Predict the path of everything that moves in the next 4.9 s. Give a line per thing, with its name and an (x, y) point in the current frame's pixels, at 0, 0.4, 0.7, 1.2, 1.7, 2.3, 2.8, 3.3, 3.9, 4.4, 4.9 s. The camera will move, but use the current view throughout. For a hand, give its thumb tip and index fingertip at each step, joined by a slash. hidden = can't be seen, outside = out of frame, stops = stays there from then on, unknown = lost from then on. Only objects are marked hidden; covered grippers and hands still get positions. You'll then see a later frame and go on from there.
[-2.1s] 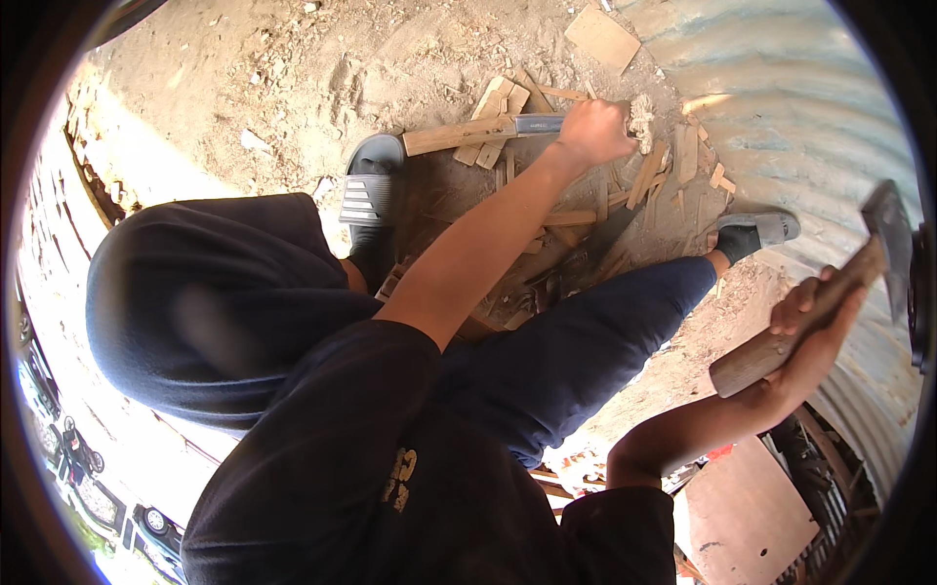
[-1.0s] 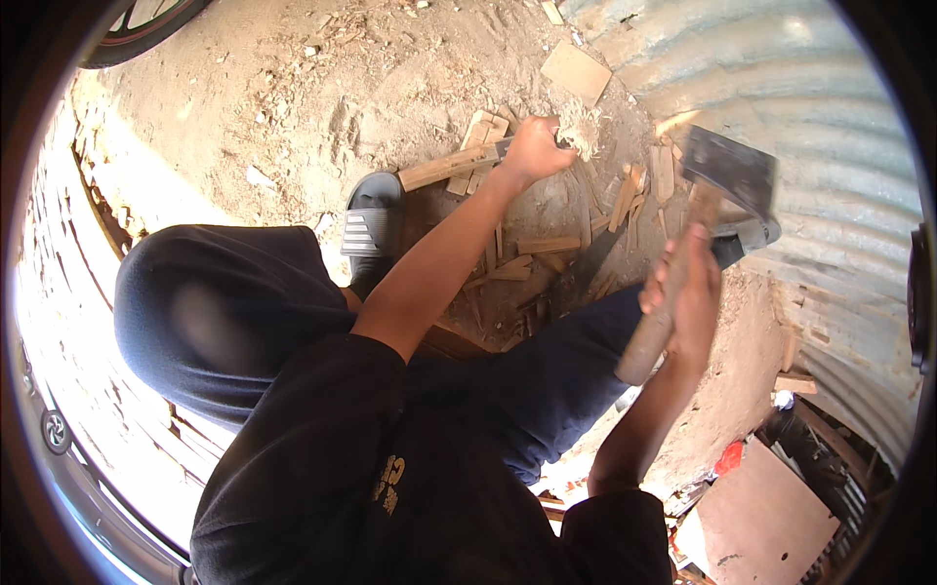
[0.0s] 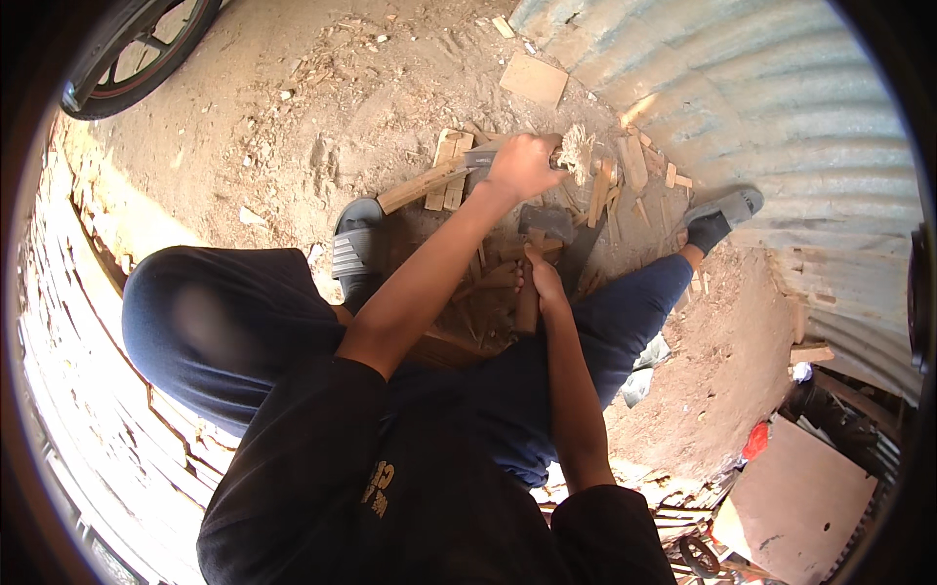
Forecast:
hatchet with wooden handle: (534, 256) hidden hidden hidden (514, 254) stops
chisel with frayed wooden handle: (530, 152) (593, 181) (641, 237) (632, 276) (617, 299) (608, 294) (608, 292) (619, 293) (657, 176) (629, 154) (611, 139)
notched wooden beam: (427, 183) (427, 183) (427, 183) (427, 183) (427, 183) (493, 143) (521, 158) (534, 176) stops
left hand: (562, 172)/(551, 152) (621, 200)/(621, 178) (652, 259)/(668, 235) (647, 297)/(664, 266) (395, 192)/(388, 143) (436, 126)/(469, 109) (491, 156)/(520, 130) (523, 171)/(542, 144) (534, 177)/(556, 155) (527, 165)/(551, 144) (558, 143)/(568, 136)
right hand: (527, 244)/(519, 262) (619, 254)/(580, 215) (678, 275)/(634, 236) (683, 288)/(688, 252) (651, 279)/(646, 288) (634, 269)/(633, 270) (631, 267)/(630, 268) (641, 262)/(642, 267) (681, 111)/(681, 131) (648, 95)/(643, 100) (605, 75)/(606, 64)

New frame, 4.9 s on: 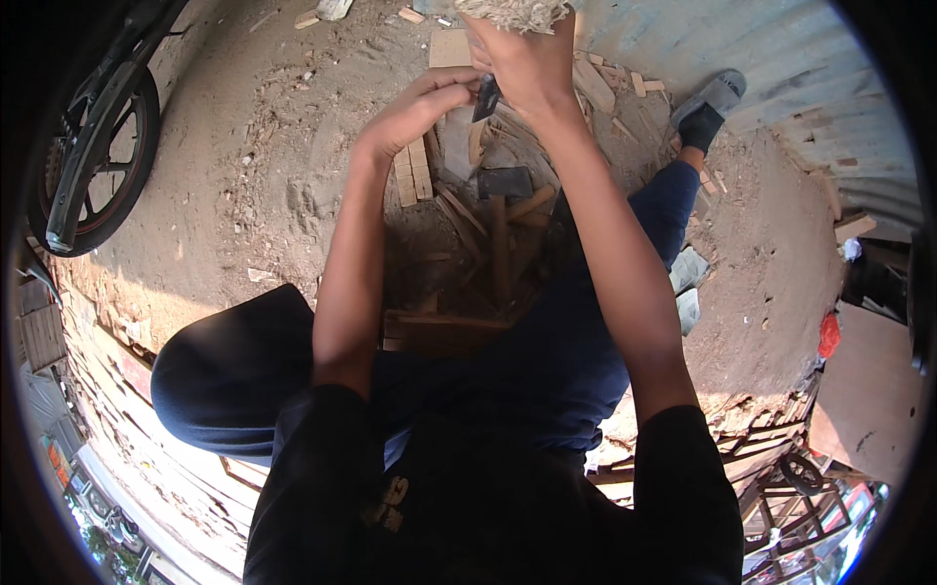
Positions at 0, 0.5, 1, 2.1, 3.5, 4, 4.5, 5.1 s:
hatchet with wooden handle: (499, 215) (499, 215) (499, 215) (499, 215) (499, 215) (499, 215) (499, 215) (669, 111)
chisel with frayed wooden handle: (501, 61) (468, 47) (457, 44) (447, 46) (427, 50) (430, 31) (416, 30) (503, 49)
left hand: (469, 92)/(485, 82) (438, 82)/(463, 81) (425, 79)/(456, 57) (428, 79)/(467, 70) (452, 82)/(459, 77) (471, 81)/(476, 85) (461, 75)/(472, 81) (504, 88)/(494, 88)
right hand: (456, 8)/outside outside outside outside outside (517, 11)/(505, 24) (481, 227)/(485, 236) (661, 126)/(644, 143)

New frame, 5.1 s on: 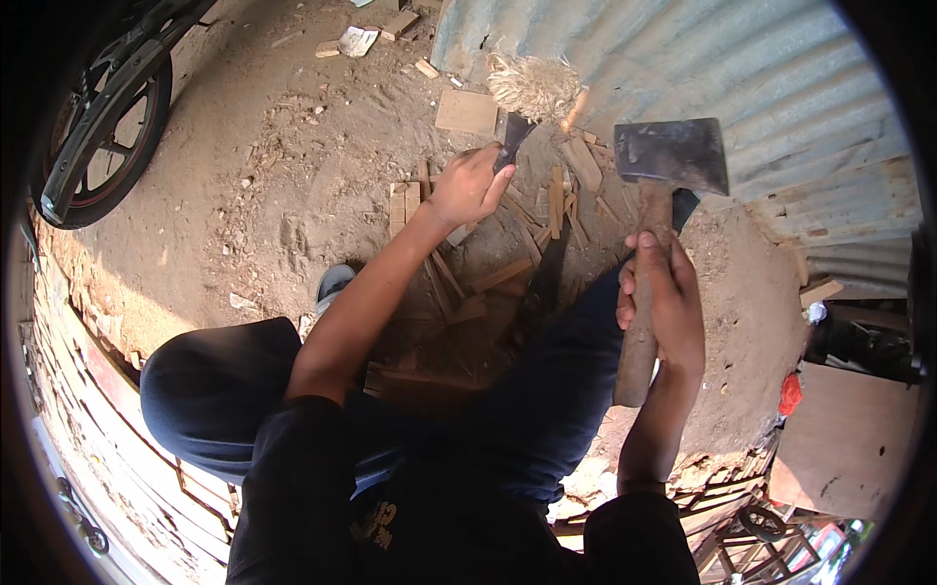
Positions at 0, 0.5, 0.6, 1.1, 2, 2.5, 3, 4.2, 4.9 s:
hatchet with wooden handle: (656, 216) (715, 154) (853, 171) (795, 409) (692, 181) (744, 215) (712, 201) (672, 231) (878, 277)
chisel with frayed wooden handle: (514, 132) (526, 129) (522, 118) (476, 94) (511, 135) (507, 129) (521, 130) (511, 131) (537, 128)
notched wooden beam: (468, 216) (460, 220) (463, 222) (487, 217) (485, 228) (485, 225) (479, 222) (492, 217) (493, 246)
left hand: (509, 170)/(499, 168) (509, 163)/(503, 161) (509, 164)/(505, 162) (491, 150)/(496, 158) (513, 178)/(511, 179) (512, 176)/(510, 176) (516, 172)/(509, 171) (479, 128)/(500, 148) (599, 127)/(583, 107)
right hand: (647, 230)/(629, 240) (695, 201)/(681, 221) (801, 170)/(751, 173) (776, 209)/(741, 260) (640, 194)/(645, 195) (682, 217)/(679, 232) (662, 228)/(655, 247) (624, 232)/(626, 260) (857, 210)/(814, 215)

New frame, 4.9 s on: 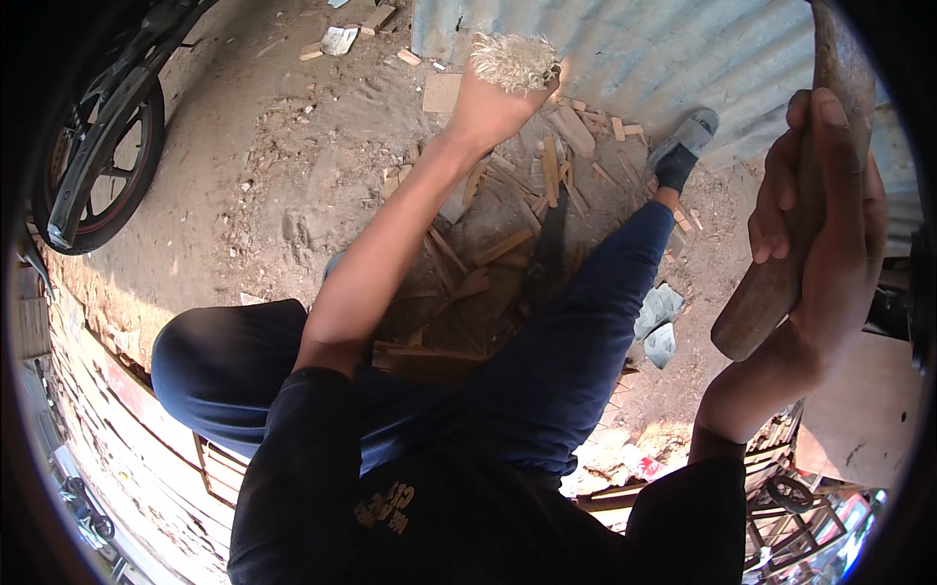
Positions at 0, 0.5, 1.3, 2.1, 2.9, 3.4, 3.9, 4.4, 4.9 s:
hatchet with wooden handle: (834, 117) (827, 167) (626, 155) (819, 229) (621, 164) (752, 218) (619, 193) (516, 229) (509, 243)
chisel with frayed wooden handle: (501, 91) (501, 91) (495, 104) (511, 118) (499, 123) (484, 130) (467, 131) (444, 123) (471, 137)
left hand: (561, 80)/(544, 65) (560, 87)/(546, 67) (552, 97)/(546, 74) (562, 120)/(559, 96) (544, 117)/(531, 92) (529, 140)/(510, 102) (511, 129)/(501, 120) (472, 128)/(462, 133) (422, 117)/(449, 147)
right hand: (821, 99)/(779, 117) (820, 124)/(777, 123) (604, 185)/(619, 214) (848, 173)/(788, 169) (589, 195)/(598, 222) (754, 142)/(717, 151) (592, 209)/(592, 225) (494, 230)/(499, 243) (525, 180)/(522, 194)

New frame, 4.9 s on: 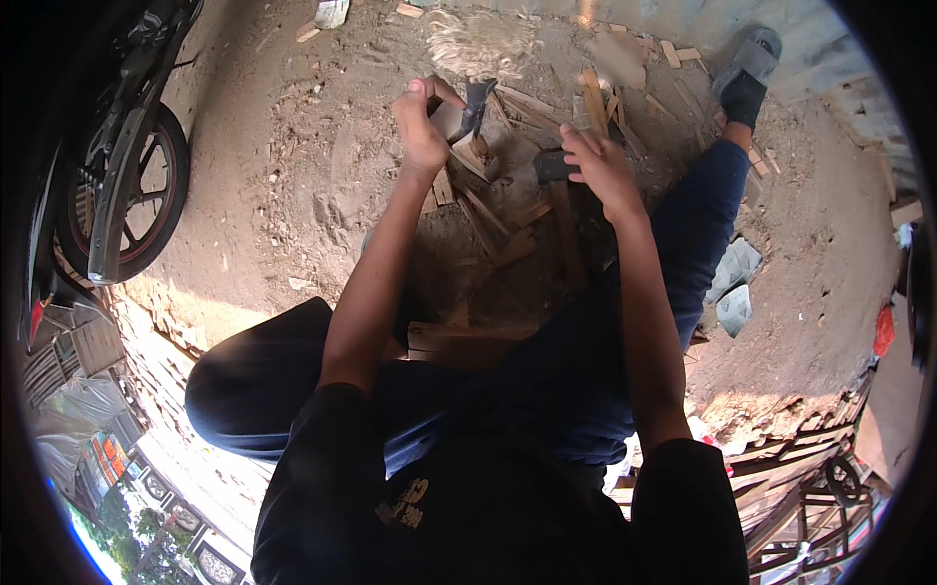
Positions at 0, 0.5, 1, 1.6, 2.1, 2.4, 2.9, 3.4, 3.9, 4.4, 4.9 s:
hatchet with wooden handle: (561, 200) (561, 200) (561, 200) (561, 200) (556, 191) (607, 160) (540, 105) hidden (669, 79) (573, 190) (546, 241)
chisel with frayed wooden handle: (479, 88) (501, 75) (486, 103) (520, 72) (518, 67) (525, 67) (509, 79) (513, 85) (486, 93) (486, 103) (431, 111)
notched wooden beam: (463, 143) (464, 155) (468, 146) (473, 131) (470, 125) (476, 123) (470, 123) (471, 130) (464, 147) (482, 148) (460, 140)
left hand: (408, 79)/(458, 103) (447, 63)/(485, 87) (456, 61)/(499, 88) (437, 60)/(488, 85) (438, 60)/(484, 84) (442, 57)/(488, 81) (439, 63)/(481, 83) (441, 67)/(482, 84) (431, 73)/(455, 88) (466, 89)/(458, 71) (447, 104)/(443, 89)
right hand: (561, 128)/(567, 142) outside/(496, 15) (496, 31)/(490, 55) (563, 225)/(601, 218) (548, 199)/(546, 206) (597, 186)/(602, 193) (568, 222)/(591, 224) (752, 153)/(728, 171) (609, 231)/(623, 239) (552, 203)/(557, 212) (420, 61)/(415, 51)

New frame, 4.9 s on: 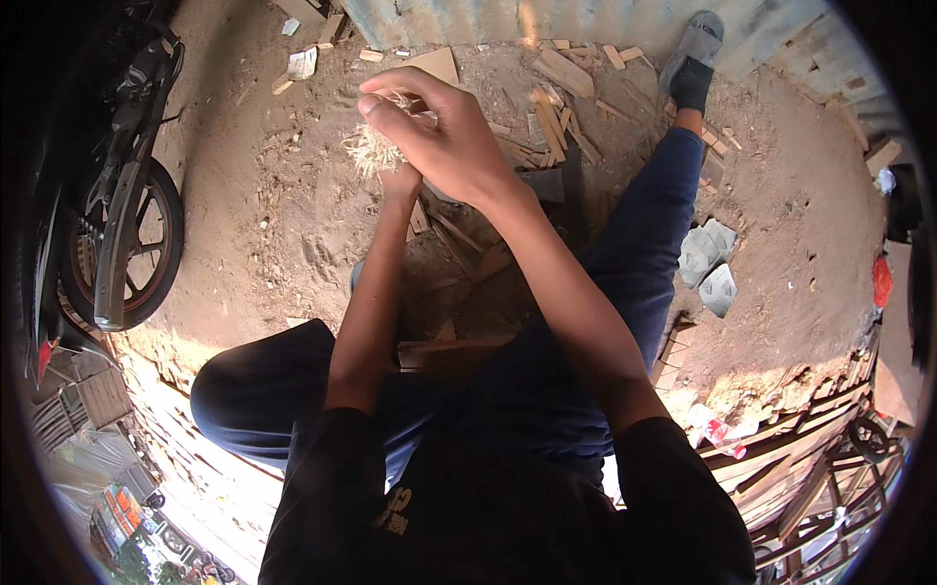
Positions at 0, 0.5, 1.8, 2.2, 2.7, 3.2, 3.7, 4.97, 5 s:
chisel with frayed wooden handle: (384, 146) (340, 175) (516, 201) (525, 165) (423, 107) (421, 112) (428, 104) (356, 106) (357, 102)
notched wooden beam: (426, 171) (404, 168) (417, 171) (425, 173) (434, 174) (437, 178) (435, 179) (431, 192) (434, 191)
left hand: (411, 140)/(406, 127) (297, 127)/(312, 131) (342, 122)/(398, 132) (369, 117)/(424, 133) (377, 110)/(447, 112) (386, 112)/(454, 107) (383, 112)/(452, 108) (400, 153)/(410, 142) (395, 154)/(407, 143)
right hand: (367, 107)/(366, 98) (310, 137)/(330, 154) (530, 157)/(518, 157) (568, 97)/(539, 106) outside/(389, 11) (410, 1)/(383, 16) outside/(384, 6) (332, 58)/(351, 75) (356, 70)/(367, 73)

